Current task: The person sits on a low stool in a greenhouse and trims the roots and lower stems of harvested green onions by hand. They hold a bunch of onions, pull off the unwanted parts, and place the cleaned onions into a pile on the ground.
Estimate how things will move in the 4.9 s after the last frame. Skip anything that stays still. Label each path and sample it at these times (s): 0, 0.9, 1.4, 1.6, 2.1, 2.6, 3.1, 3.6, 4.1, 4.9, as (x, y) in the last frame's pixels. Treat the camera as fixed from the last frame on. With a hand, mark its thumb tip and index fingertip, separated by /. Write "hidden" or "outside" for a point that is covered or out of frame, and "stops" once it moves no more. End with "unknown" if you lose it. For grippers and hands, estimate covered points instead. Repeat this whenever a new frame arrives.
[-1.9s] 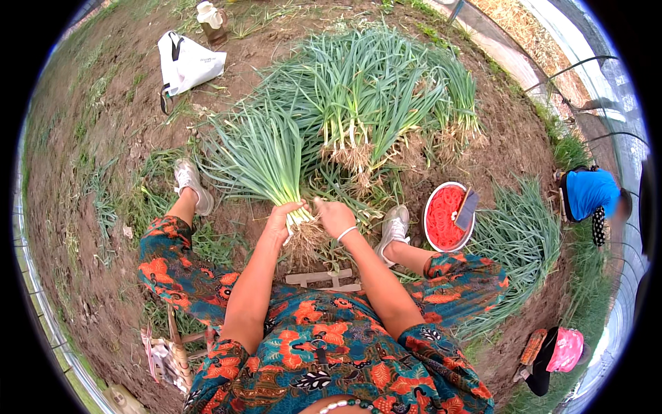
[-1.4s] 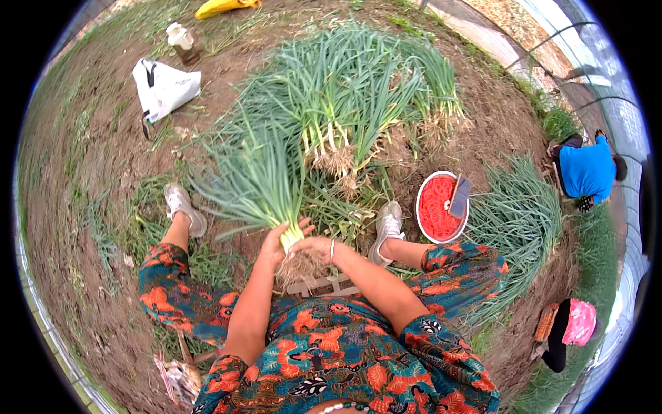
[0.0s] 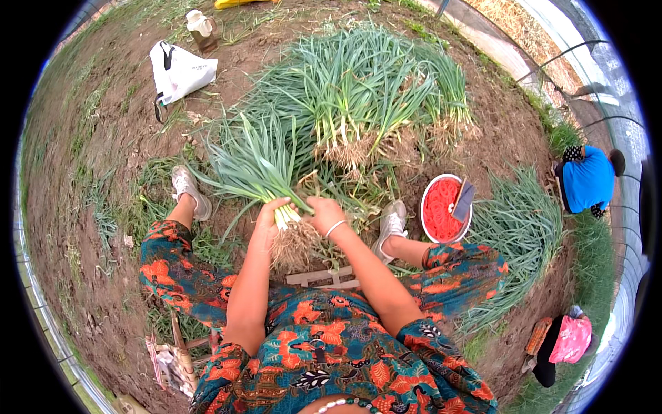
bunch of green onions: (269, 190) (259, 189) (258, 185) (260, 185) (260, 187) (269, 189) (271, 189) (260, 187) (287, 201) (278, 198)
left hand: (286, 198)/(286, 198) (274, 191)/(273, 194) (270, 187)/(268, 191) (271, 189)/(271, 192) (273, 190)/(273, 192) (287, 201)/(293, 193) (290, 202)/(296, 198) (278, 194)/(282, 193) (304, 215)/(311, 214) (301, 219)/(304, 216)
right hand: (306, 216)/(311, 206) (317, 206)/(313, 193) (352, 196)/(364, 171) (325, 213)/(322, 199) (344, 199)/(348, 182) (307, 199)/(312, 202) (312, 207)/(317, 207) (331, 190)/(338, 199) (300, 235)/(296, 236) (265, 205)/(267, 202)

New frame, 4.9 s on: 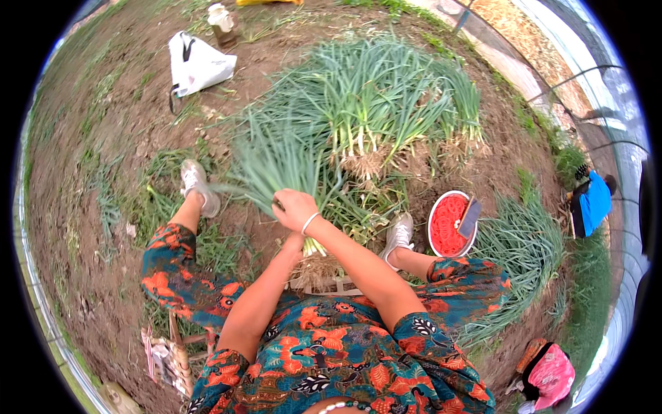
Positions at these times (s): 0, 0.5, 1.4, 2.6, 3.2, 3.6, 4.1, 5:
bunch of green onions: (290, 202) (258, 183) (274, 191) (280, 193) (247, 177) (284, 197) (274, 194) (281, 200)
slender green onion: hidden (352, 115) (300, 201) hidden hidden hidden hidden hidden
thin green onion: hidden hidden hidden (320, 166) (335, 170) (304, 201) (300, 208) (297, 194)
left hand: (311, 225)/(314, 222) (270, 194)/(275, 193) (290, 199)/(299, 197) (292, 203)/(298, 202) (257, 192)/(267, 181) (297, 206)/(302, 204) (288, 201)/(290, 201) (290, 209)/(297, 206)
right hand: (277, 208)/(279, 206) (345, 135)/(350, 129) (354, 207)/(360, 208) (318, 187)/(326, 180) (342, 196)/(338, 198) (317, 224)/(321, 223) (364, 229)/(369, 226) (301, 206)/(309, 207)

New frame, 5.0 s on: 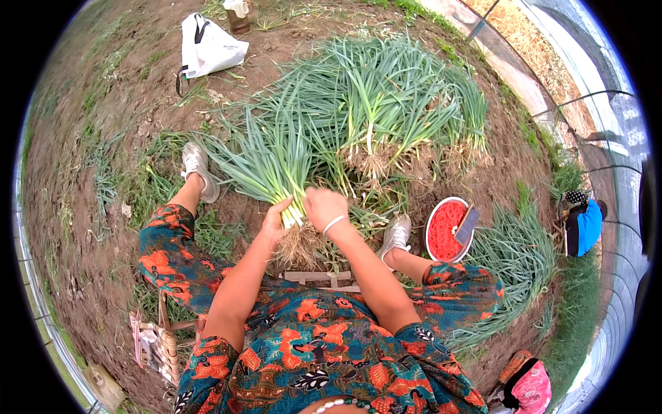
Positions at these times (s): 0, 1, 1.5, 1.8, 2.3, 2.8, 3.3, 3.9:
bunch of green onions: (283, 190) (270, 176) (281, 183) (286, 184) (287, 185) (277, 181) stops
pair of small green onions: hidden (330, 159) (328, 168) (310, 173) (307, 188) (301, 196) (313, 171) hidden
left hand: (292, 200)/(299, 198) (281, 184)/(287, 187) (295, 194)/(302, 193) (298, 198)/(306, 198) (299, 196)/(306, 195) (290, 191)/(294, 190) stops
right hand: (305, 198)/(313, 200) (338, 183)/(346, 180) (344, 187)/(347, 194) (327, 196)/(332, 201) (330, 204)/(334, 209) (379, 221)/(384, 224) (348, 197)/(350, 196) (330, 220)/(329, 214)

